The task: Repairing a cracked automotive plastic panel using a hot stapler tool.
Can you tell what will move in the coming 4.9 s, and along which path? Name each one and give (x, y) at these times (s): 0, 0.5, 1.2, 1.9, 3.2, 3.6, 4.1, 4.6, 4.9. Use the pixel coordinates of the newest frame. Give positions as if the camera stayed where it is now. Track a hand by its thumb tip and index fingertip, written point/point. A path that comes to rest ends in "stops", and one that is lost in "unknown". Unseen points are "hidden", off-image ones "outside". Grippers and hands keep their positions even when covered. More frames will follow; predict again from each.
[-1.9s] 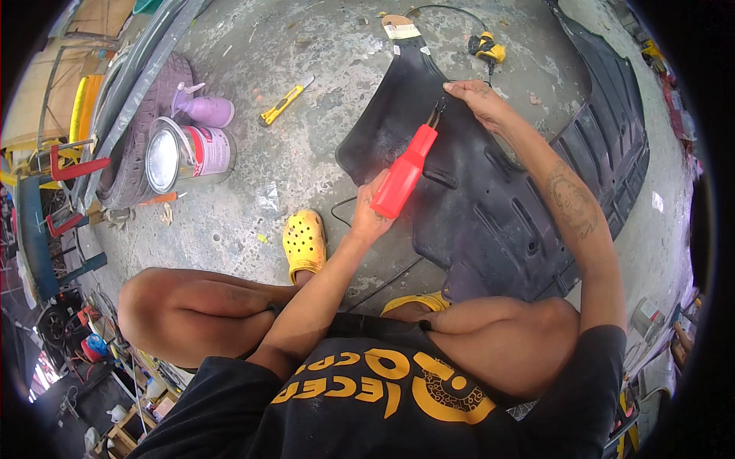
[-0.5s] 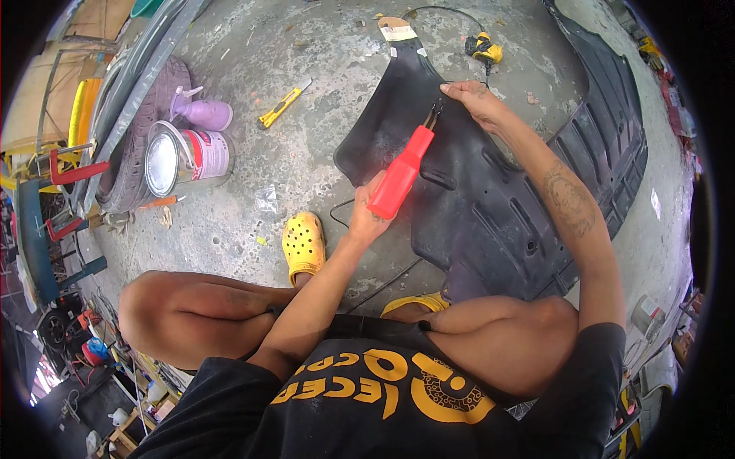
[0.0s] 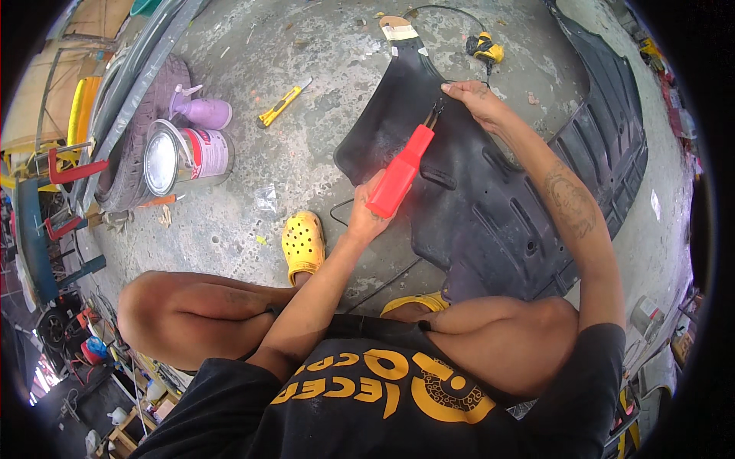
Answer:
red hot stapler gun: (401, 171) (401, 171) (401, 171) (400, 171) (222, 160) (291, 166) (284, 147) stops
left hand: (410, 190)/(406, 174) (409, 190)/(405, 174) (409, 190)/(403, 173) (408, 189)/(401, 177) (213, 193)/(219, 156) (276, 188)/(286, 163) (284, 169)/(287, 146) (419, 93)/(431, 92) (422, 89)/(430, 85)

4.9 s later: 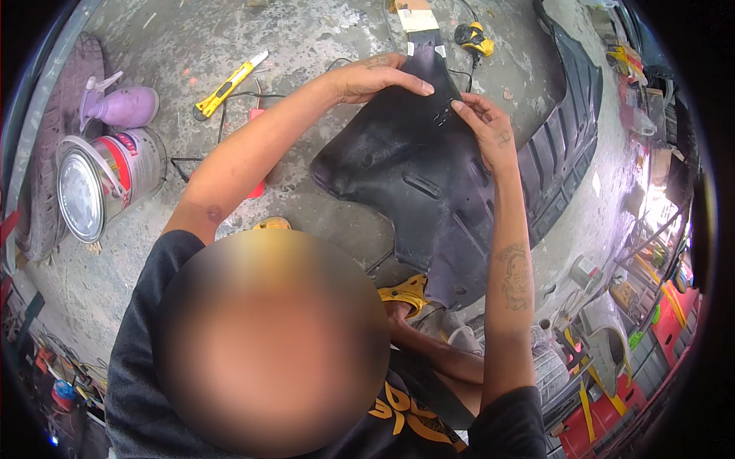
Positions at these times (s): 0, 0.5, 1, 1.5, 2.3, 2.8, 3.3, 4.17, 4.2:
black plastic car panel: (472, 199) (469, 198) (467, 198) (468, 195) (478, 206) (483, 217) stops
left hand: (427, 91)/(424, 79) (420, 93)/(411, 73) (421, 87)/(418, 75) (360, 69)/(365, 74) (309, 174)/(316, 165) (303, 175)/(312, 168) (302, 176)/(308, 172) (459, 109)/(462, 103) (459, 109)/(462, 103)
right hand: (457, 105)/(455, 99) (455, 105)/(454, 99) (453, 103)/(453, 97) (467, 130)/(468, 139) (492, 142)/(489, 153) (528, 117)/(504, 116) (472, 125)/(472, 113) (463, 118)/(464, 110) (462, 117)/(463, 111)

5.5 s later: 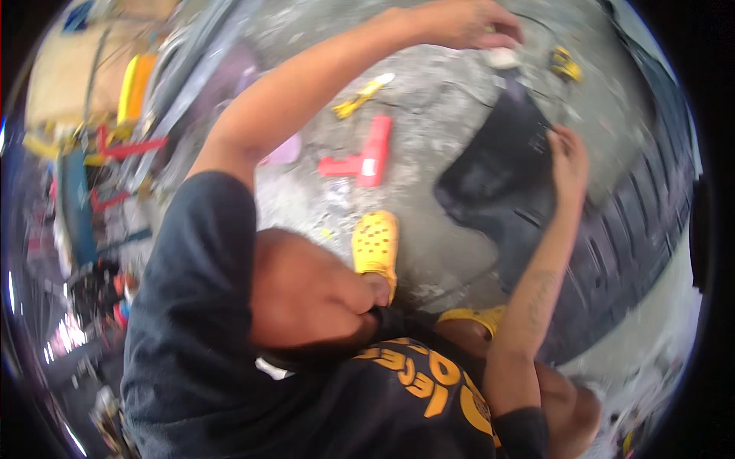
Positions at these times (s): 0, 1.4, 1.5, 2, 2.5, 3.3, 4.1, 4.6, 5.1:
red hot stapler gun: (372, 155) (372, 155) (372, 155) (372, 155) (372, 155) (372, 155) (374, 158) (323, 87) (314, 76)
black plastic car panel: (551, 229) (572, 230) stops
small metal staple: hidden hidden hidden hidden (414, 123) (433, 123) (453, 115) (475, 111) (482, 105)
left hand: (511, 50)/(513, 44) (425, 174)/(428, 171) (428, 177)/(433, 157) (432, 176)/(446, 168) (410, 132)/(409, 114) (348, 159)/(355, 129) (349, 178)/(358, 151) (323, 115)/(315, 92) (300, 106)/(318, 98)
right hand: (547, 131)/(551, 126) (417, 145)/(418, 138) (390, 161)/(392, 154) (418, 145)/(419, 139) (414, 139)/(419, 127) (437, 126)/(435, 129) (460, 117)/(457, 116) (490, 110)/(491, 112) (493, 106)/(491, 104)

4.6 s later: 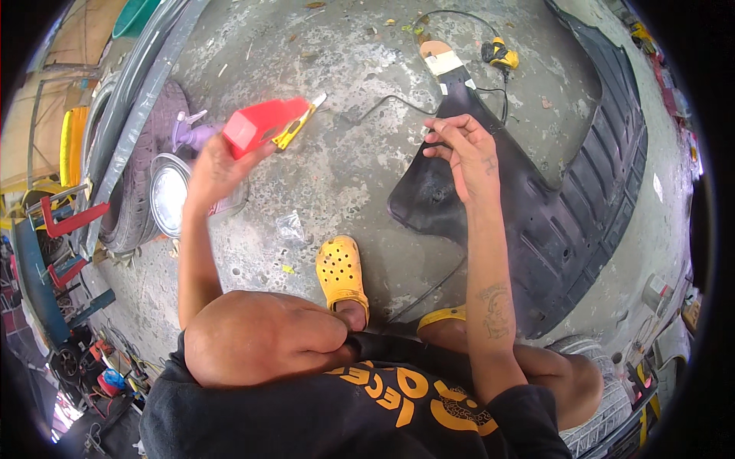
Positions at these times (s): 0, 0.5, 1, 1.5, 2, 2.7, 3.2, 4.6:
red hot stapler gun: (264, 123) (242, 114) (299, 111) (306, 104) (352, 116) (349, 117) (340, 111) (353, 112)
small metal staple: (425, 124) (432, 118) (429, 107) (438, 106) (421, 105) (441, 121) (432, 114) (432, 117)
left hand: (268, 153)/(255, 127) (243, 149)/(261, 135) (273, 156)/(293, 146) (281, 156)/(300, 144) (269, 153)/(288, 140) (289, 159)/(309, 136) (290, 161)/(310, 143) (284, 164)/(302, 150)
right hand: (441, 121)/(442, 123) (445, 118)/(441, 115) (441, 112)/(433, 108) (454, 109)/(443, 106) (441, 112)/(429, 110) (458, 125)/(459, 126) (451, 118)/(448, 107) (442, 134)/(441, 123)

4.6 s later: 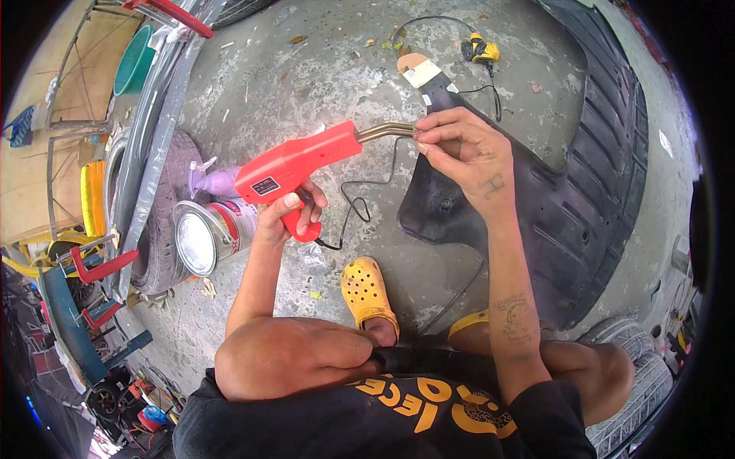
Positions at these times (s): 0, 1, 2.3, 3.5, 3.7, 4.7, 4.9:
red hot stapler gun: (296, 163) (284, 173) (249, 210) (361, 189) (410, 200) (367, 178) (379, 175)
black plastic car panel: (542, 210) (542, 210) (542, 210) (542, 210) (542, 210) (560, 218) (559, 219)
small metal staple: (415, 132) (409, 149) (404, 194) (456, 142) (471, 147) (454, 121) (462, 121)
left hand: (291, 199)/(306, 183) (276, 210)/(296, 188) (252, 252)/(275, 189) (355, 218)/(353, 188) (392, 226)/(396, 196) (356, 208)/(362, 169) (368, 200)/(373, 165)
right hand: (427, 146)/(424, 136) (424, 159)/(418, 148) (431, 206)/(423, 197) (502, 106)/(503, 105) (489, 106)/(493, 110) (488, 130)/(477, 122) (485, 137)/(477, 132)

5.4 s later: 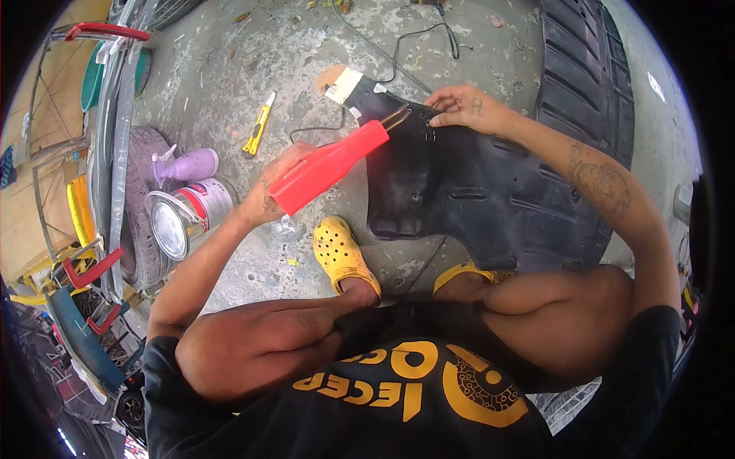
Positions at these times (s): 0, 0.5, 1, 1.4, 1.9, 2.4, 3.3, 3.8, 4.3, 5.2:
red hot stapler gun: (330, 166) (340, 180) (387, 200) (389, 197) (394, 177) (397, 170) (356, 173) (353, 172) (357, 176) (327, 146)
black plastic car panel: (528, 188) (529, 189) (521, 172) (513, 170) (517, 171) (517, 171) (518, 174) (516, 175) (515, 175) (521, 180)
small metal staple: (410, 107) (415, 106) (421, 117) (419, 120) (426, 105) (428, 103) (412, 115) (408, 113) (411, 119) (407, 113)
left hand: (323, 191)/(324, 161) (342, 216)/(337, 186) (403, 226)/(386, 203) (401, 222)/(389, 200) (407, 202)/(390, 182) (409, 193)/(392, 176) (363, 204)/(355, 190) (357, 203)/(348, 182) (361, 207)/(352, 182) (307, 175)/(317, 149)
right hand: (433, 125)/(425, 118) (446, 120)/(431, 109) (435, 116)/(427, 103) (427, 114)/(419, 102) (430, 112)/(423, 102) (429, 113)/(421, 103) (428, 112)/(420, 102) (428, 112)/(424, 104) stops

